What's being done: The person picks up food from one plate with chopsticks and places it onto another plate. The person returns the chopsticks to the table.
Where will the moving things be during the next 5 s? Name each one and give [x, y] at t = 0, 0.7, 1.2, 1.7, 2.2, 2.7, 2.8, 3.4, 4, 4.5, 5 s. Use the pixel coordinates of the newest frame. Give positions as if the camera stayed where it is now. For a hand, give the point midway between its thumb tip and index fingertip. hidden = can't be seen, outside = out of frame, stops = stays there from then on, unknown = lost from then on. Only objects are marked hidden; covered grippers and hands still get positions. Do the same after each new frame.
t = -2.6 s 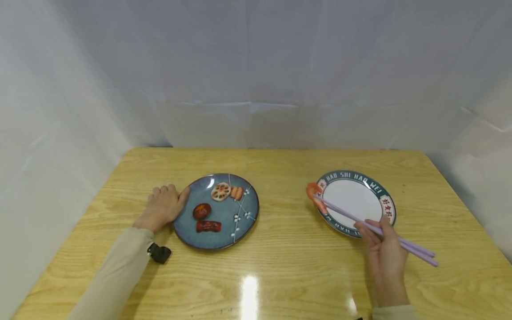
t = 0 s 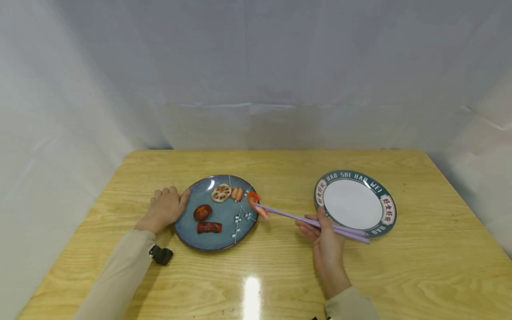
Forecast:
orange shrimp: [256, 204] [246, 204] [243, 207] [237, 209] stops
pair of purple chopsticks: [312, 222] [300, 219] [288, 220] [274, 230] [269, 233] [267, 233] [268, 233] [282, 231] [302, 230] [313, 229] [324, 229]
right hand: [307, 207] [290, 203] [276, 205] [259, 217] [252, 224] [251, 224] [253, 223] [265, 219] [284, 217] [294, 215] [304, 215]

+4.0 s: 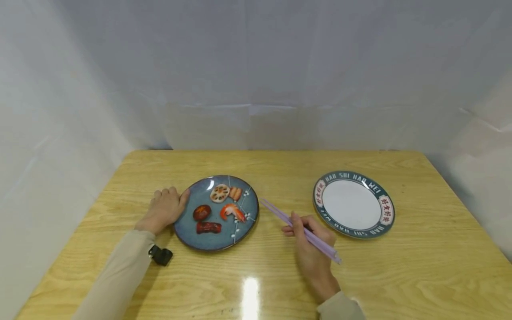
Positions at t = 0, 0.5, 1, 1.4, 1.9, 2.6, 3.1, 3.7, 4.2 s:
pair of purple chopsticks: [300, 230] [311, 230] [322, 229] [322, 230] [319, 238] [309, 240] [307, 235] stops
right hand: [282, 217] [293, 216] [303, 216] [302, 218] [300, 228] [298, 236] [299, 232] stops

